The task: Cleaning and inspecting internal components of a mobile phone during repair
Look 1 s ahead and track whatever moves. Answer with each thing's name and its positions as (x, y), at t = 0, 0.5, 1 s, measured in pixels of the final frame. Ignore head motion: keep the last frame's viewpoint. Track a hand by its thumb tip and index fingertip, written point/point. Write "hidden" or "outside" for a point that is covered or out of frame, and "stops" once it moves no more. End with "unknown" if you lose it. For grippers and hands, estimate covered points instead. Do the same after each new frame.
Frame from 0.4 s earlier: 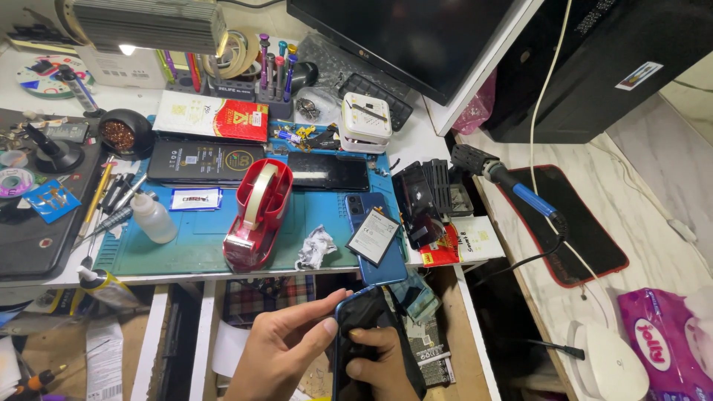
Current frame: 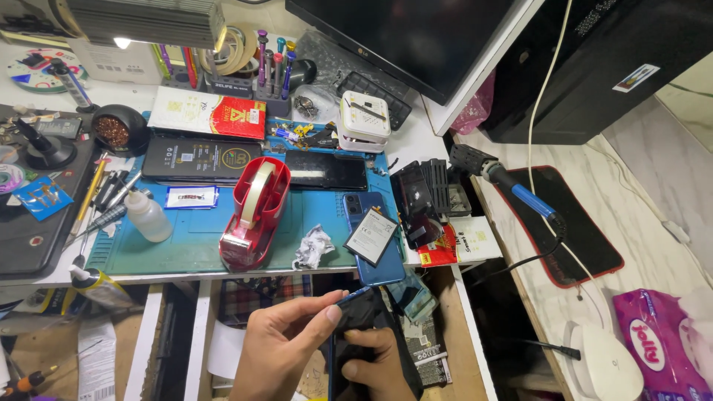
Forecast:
black cleaning cloth: (374, 316) (388, 325) (391, 329)
left hand: (338, 311)/(346, 297) (352, 336)/(351, 283) (352, 380)/(348, 268)
right hand: (346, 365)/(351, 334) (360, 356)/(361, 326) (362, 338)/(361, 308)

